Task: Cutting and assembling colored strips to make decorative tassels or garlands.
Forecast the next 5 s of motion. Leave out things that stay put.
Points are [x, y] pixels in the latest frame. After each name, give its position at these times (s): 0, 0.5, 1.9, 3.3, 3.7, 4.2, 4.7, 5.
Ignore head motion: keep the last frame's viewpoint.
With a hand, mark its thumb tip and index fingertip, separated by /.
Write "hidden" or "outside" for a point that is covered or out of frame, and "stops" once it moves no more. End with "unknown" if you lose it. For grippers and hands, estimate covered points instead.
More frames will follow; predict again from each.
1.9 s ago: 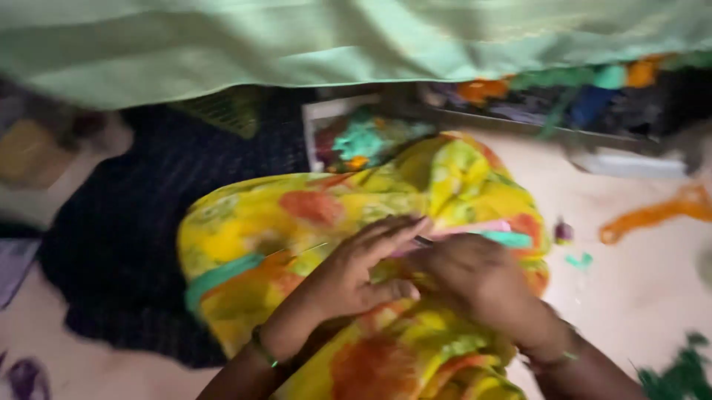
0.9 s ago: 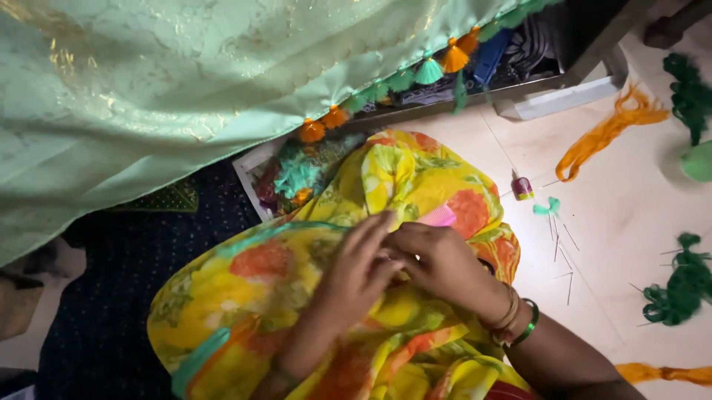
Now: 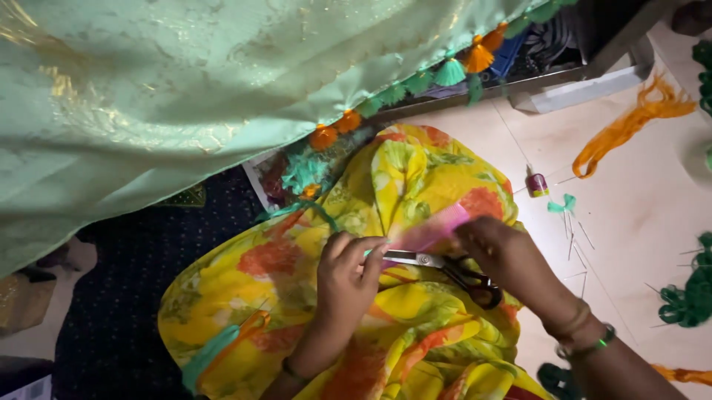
mint green thread bundle: [311, 207] [312, 203] [333, 196] [298, 214] stops
black-handled scissors: [428, 261] [469, 265] [430, 267] stops
left hand: [381, 247]/[381, 241] [354, 230]/[357, 229] [352, 233]/[355, 229] [362, 253]/[366, 250] [361, 260]/[364, 254] [366, 264]/[369, 261] [376, 277]/[375, 275] [384, 281]/[380, 274]
right hand: [462, 245]/[458, 232] [495, 300]/[496, 280] [516, 276]/[509, 259] [397, 275]/[391, 265] [388, 281]/[383, 270] [389, 283]/[384, 271] [392, 272]/[385, 261] [390, 274]/[381, 263]

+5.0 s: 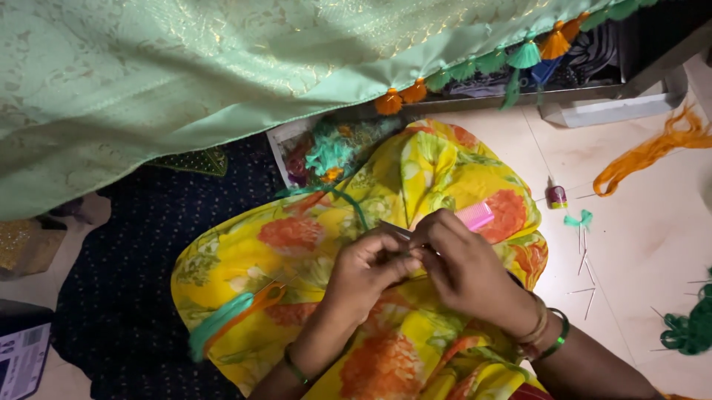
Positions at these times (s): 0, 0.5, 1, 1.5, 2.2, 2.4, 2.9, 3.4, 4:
left hand: [413, 263]/[410, 256] [405, 253]/[408, 249] [409, 253]/[404, 246] [396, 251]/[397, 243] [394, 241]/[393, 232] [394, 236]/[391, 229] [397, 234]/[396, 227] [396, 230]/[396, 224] [289, 179]/[289, 171]
right hand: [423, 256]/[416, 244] [424, 232]/[410, 229] [414, 245]/[410, 244] [421, 229]/[406, 223] [410, 228]/[405, 226] [413, 220]/[408, 220] [405, 228]/[400, 223] [425, 196]/[412, 170] [425, 215]/[425, 229]

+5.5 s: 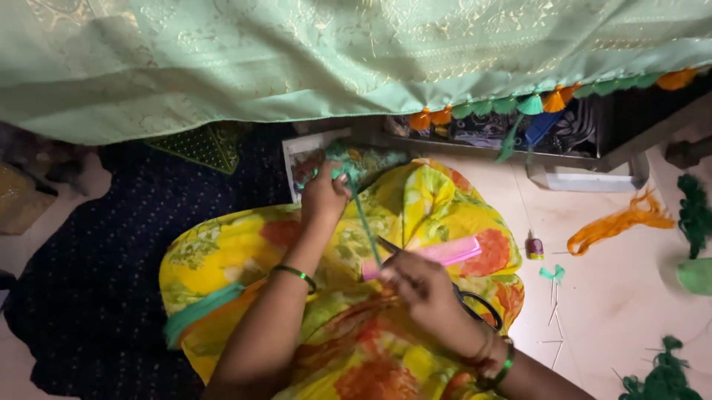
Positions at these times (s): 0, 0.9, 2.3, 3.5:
mint green thread bundle: [359, 209] [424, 123] [448, 205] [439, 211]
sewing needle: hidden [558, 57] [488, 189] [466, 200]
left hand: [343, 174]/[344, 174] outside/[505, 20] [431, 193]/[444, 174] [459, 218]/[449, 203]
right hand: [385, 279]/[386, 281] [394, 190]/[388, 189] [499, 189]/[522, 140] [483, 198]/[486, 193]

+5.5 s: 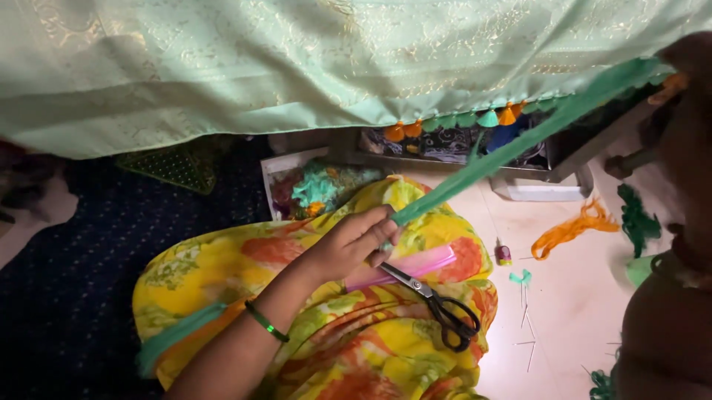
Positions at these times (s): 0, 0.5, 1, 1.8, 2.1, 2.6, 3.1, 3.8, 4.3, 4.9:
mint green thread bundle: [517, 144] [506, 169] [504, 201] [436, 220] [438, 230] [432, 241] [454, 225] [436, 235] [427, 240] [476, 220]
pink comb: [403, 268] [403, 268] [403, 268] [403, 268] [403, 268] [403, 268] [403, 268] [403, 268] [403, 268] [454, 255]
sewing needle: hidden hidden [655, 148] [457, 201] [452, 219] [464, 212] [477, 205] hidden hidden hidden
left hand: [391, 226]/[391, 242] [383, 240]/[389, 246] [377, 250]/[378, 258] [443, 218]/[440, 206] [437, 232]/[431, 224] [414, 231]/[420, 228] [440, 257]/[429, 249] [409, 246]/[412, 226] [419, 220]/[420, 219] [459, 226]/[455, 225]

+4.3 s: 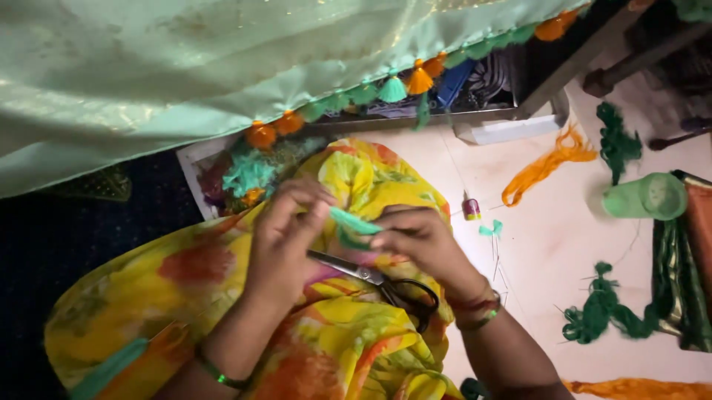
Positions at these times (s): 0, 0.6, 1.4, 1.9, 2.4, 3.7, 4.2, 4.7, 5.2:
mint green thread bundle: [354, 226] [421, 183] [418, 178] [434, 202] [431, 185] [407, 214] [396, 218] [402, 214] [395, 220]
pink comb: [339, 264] [368, 257] [395, 250] [504, 172] [460, 145] [426, 167] [453, 154] [443, 160] [403, 184]
left hand: [332, 211]/[334, 208] [403, 194]/[399, 193] [393, 187]/[391, 185] [410, 190]/[415, 186] [394, 216]/[395, 218] [370, 240]/[364, 247] [347, 248]/[345, 254] [357, 250]/[354, 257] [358, 251]/[355, 257]
right hand: [381, 240]/[375, 231] [383, 261]/[370, 246] [422, 267]/[421, 228] [506, 213]/[454, 204] [464, 196]/[471, 178] [458, 199]/[463, 189] [467, 196]/[469, 188] [469, 200]/[469, 192] [458, 214]/[448, 198]

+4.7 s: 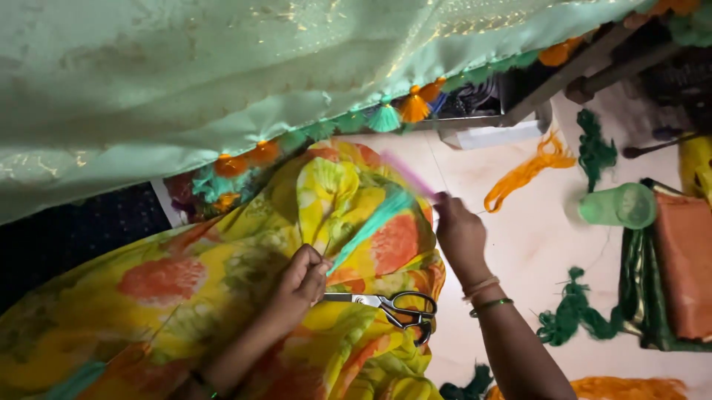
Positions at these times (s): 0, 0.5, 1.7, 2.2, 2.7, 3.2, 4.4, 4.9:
mint green thread bundle: [370, 227] [364, 233] [371, 249] [384, 234] [379, 230] [366, 243] [360, 247] [361, 245]
pink comb: [409, 178] [368, 204] [439, 259] [482, 173] [481, 171] [376, 207] [391, 210] [404, 202]
sewing needle: hidden hidden hidden [315, 213] [334, 240] [305, 242] [304, 248] [301, 253]
left hand: [324, 265]/[320, 272] [325, 266]/[321, 272] [307, 243]/[310, 249] [321, 231]/[322, 236] [335, 262]/[336, 268] [318, 271]/[319, 278] [304, 277]/[304, 283] [299, 284]/[299, 292]
right hand: [440, 212]/[440, 204] [427, 227]/[418, 211] [435, 233]/[429, 235] [475, 223]/[477, 220] [462, 217]/[463, 212] [425, 235]/[424, 221] [422, 247]/[431, 229] [428, 246]/[430, 229]

